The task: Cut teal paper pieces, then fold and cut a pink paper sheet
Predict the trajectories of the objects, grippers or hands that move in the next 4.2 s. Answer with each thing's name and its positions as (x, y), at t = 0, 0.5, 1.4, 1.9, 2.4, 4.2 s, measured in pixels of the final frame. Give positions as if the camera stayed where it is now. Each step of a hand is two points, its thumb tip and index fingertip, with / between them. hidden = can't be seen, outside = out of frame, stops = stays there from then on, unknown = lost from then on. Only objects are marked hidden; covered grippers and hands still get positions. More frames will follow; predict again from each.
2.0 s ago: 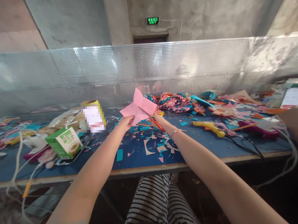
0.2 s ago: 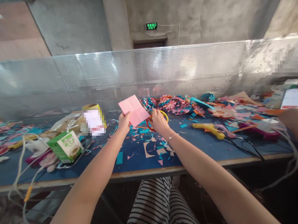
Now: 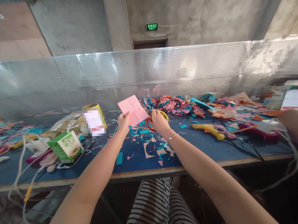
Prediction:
pink paper sheet: (133, 111) (134, 112) (134, 113) (133, 112) (135, 110) (147, 105)
left hand: (131, 111)/(131, 112) (131, 111)/(131, 113) (132, 112)/(132, 113) (130, 112)/(129, 114) (132, 113)/(131, 112) (137, 114)/(136, 112)
right hand: (149, 119)/(152, 110) (149, 120)/(152, 116) (153, 123)/(152, 114) (152, 123)/(151, 114) (149, 120)/(149, 117) unknown

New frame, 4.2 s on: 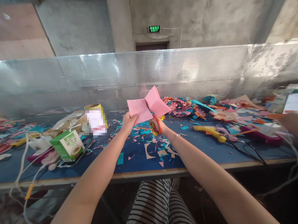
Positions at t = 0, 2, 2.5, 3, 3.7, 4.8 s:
orange and yellow scissors: hidden (157, 120) (158, 117) (166, 113) (177, 108) (168, 116)
pink paper sheet: (149, 106) (150, 113) (152, 114) (161, 115) (173, 115) (182, 116)
left hand: (139, 115)/(138, 113) (145, 117)/(143, 115) (144, 118)/(142, 115) (135, 121)/(135, 120) (133, 123)/(133, 119) (136, 125)/(137, 121)

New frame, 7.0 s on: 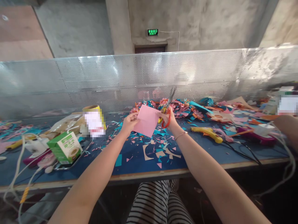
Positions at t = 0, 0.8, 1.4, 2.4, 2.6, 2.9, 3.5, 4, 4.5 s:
orange and yellow scissors: (167, 111) (170, 111) (172, 111) (156, 116) stops
pink paper sheet: (147, 120) (145, 134) (150, 109) (131, 110) (132, 110) stops
left hand: (140, 120)/(139, 114) (140, 122)/(144, 119) (141, 114)/(142, 117) (132, 113)/(130, 112) (133, 113)/(131, 113) (134, 114)/(133, 113) stops

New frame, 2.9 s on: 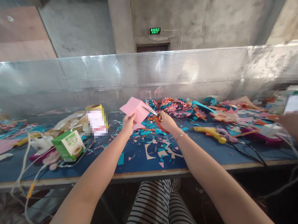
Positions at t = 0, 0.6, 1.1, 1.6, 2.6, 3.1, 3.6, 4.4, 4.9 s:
pink paper sheet: (135, 110) (135, 110) (135, 110) (136, 109) (138, 111) (137, 110) (141, 113) (135, 109) (135, 109)
left hand: (136, 113)/(135, 112) (136, 113)/(135, 112) (136, 113)/(135, 112) (136, 113)/(136, 111) (138, 114)/(137, 112) (138, 114)/(137, 112) (135, 112)/(135, 112) (136, 111)/(133, 105) (137, 111)/(134, 107)

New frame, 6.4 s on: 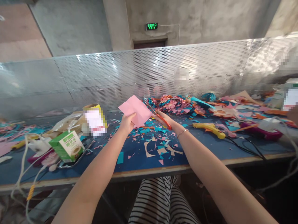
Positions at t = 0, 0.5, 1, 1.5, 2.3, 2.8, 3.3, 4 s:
pink paper sheet: (135, 111) (136, 111) (143, 118) (143, 116) (136, 110) stops
left hand: (137, 112)/(134, 108) (138, 113)/(135, 108) (144, 116)/(142, 113) (143, 115)/(141, 114) (136, 110)/(135, 108) stops
right hand: (152, 116)/(155, 117) (151, 115)/(155, 117) (153, 114)/(156, 111) (153, 114)/(156, 111) unknown

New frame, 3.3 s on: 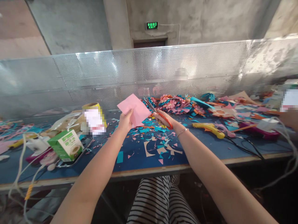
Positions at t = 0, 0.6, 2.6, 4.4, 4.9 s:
pink paper sheet: (134, 110) (135, 110) (138, 113) (143, 117) (141, 116)
left hand: (134, 108)/(133, 106) (134, 108)/(133, 108) (137, 111)/(136, 109) (144, 117)/(143, 114) (143, 116)/(140, 113)

